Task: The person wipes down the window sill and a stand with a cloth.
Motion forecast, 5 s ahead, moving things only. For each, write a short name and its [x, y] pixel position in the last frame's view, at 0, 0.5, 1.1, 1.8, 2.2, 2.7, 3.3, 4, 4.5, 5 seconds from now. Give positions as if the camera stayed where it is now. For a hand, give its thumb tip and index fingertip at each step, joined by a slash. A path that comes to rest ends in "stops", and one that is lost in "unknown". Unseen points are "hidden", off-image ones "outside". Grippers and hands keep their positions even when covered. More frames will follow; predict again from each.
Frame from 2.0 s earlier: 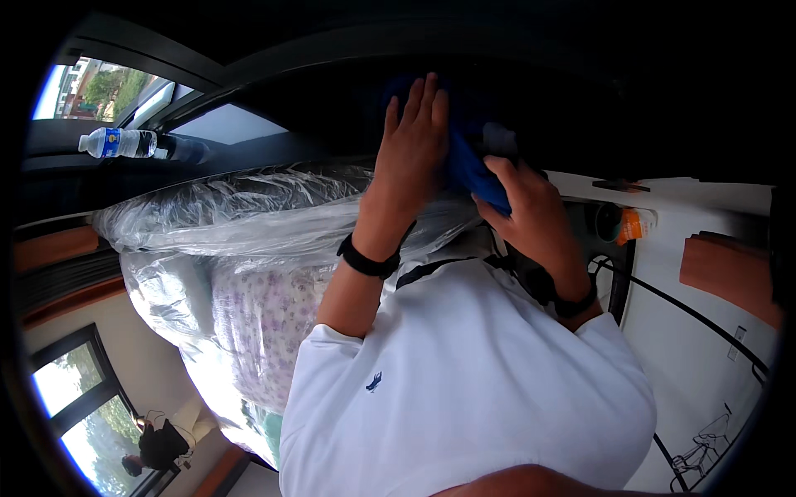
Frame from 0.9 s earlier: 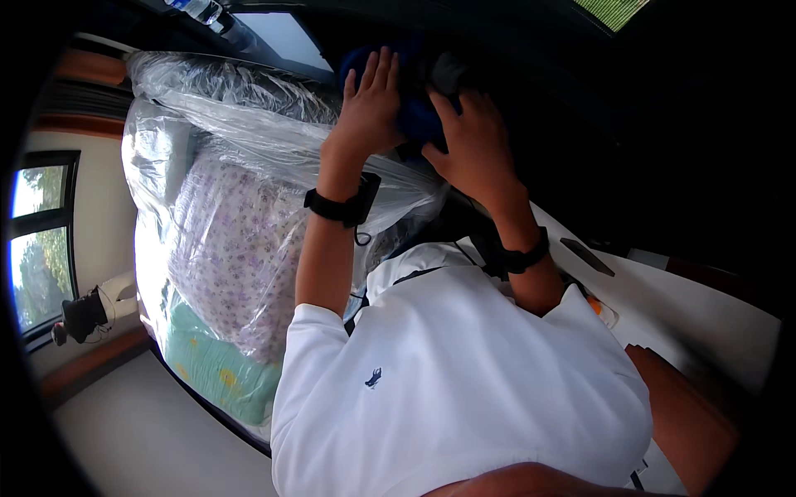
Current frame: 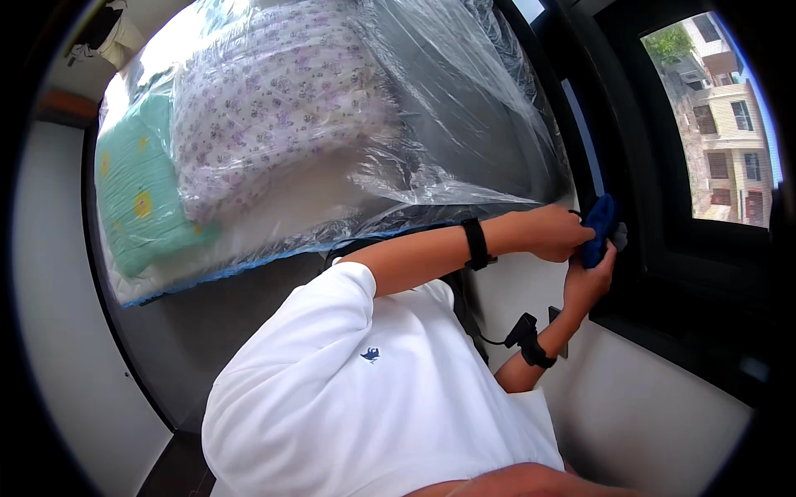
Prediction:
blue and grey cleaning cloth: [601, 230] [404, 233] [241, 230] [226, 199] [200, 168] [238, 93] [238, 88] [350, 97] [272, 127] [172, 187]
left hand: [566, 249]/[575, 238] [396, 256]/[403, 237] [219, 205]/[223, 202] [210, 190]/[206, 174] [194, 176]/[195, 163] [228, 171]/[211, 150] [239, 182]/[216, 156] [228, 181]/[207, 165] [175, 194]/[187, 187] [154, 246]/[145, 241]
right hand: [582, 245]/[610, 236] [400, 248]/[392, 198] [275, 264]/[270, 242] [235, 195]/[233, 180] [196, 180]/[200, 156] [245, 105]/[243, 94] [236, 100]/[236, 95] [341, 104]/[352, 96] [260, 136]/[275, 119] [175, 201]/[173, 184]

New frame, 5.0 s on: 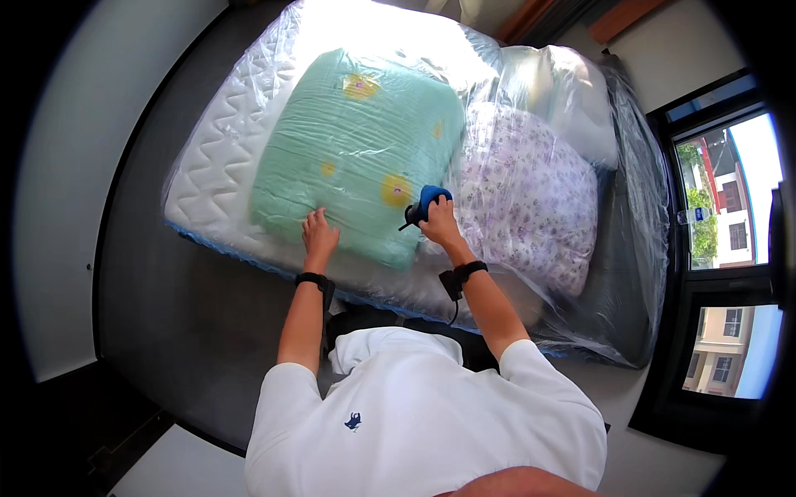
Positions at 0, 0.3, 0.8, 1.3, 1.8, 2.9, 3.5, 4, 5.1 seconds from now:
blue and grey cleaning cloth: [429, 204] [363, 226] [344, 173] [406, 163] [305, 143] [354, 138] [285, 134] [362, 134] [424, 159]
left hand: [335, 225]/[324, 207] [332, 252]/[320, 230] [309, 207]/[294, 181] [311, 217]/[290, 180] [277, 222]/[272, 184] [360, 139]/[369, 118] [274, 138]/[271, 129] [318, 147]/[312, 112] [289, 134]/[286, 133]
right hand: [423, 218]/[431, 201] [364, 238]/[363, 217] [350, 193]/[342, 171] [393, 165]/[409, 154] [295, 166]/[295, 148] [361, 145]/[367, 124] [361, 185]/[362, 184] [393, 130]/[394, 128] [421, 171]/[425, 150]

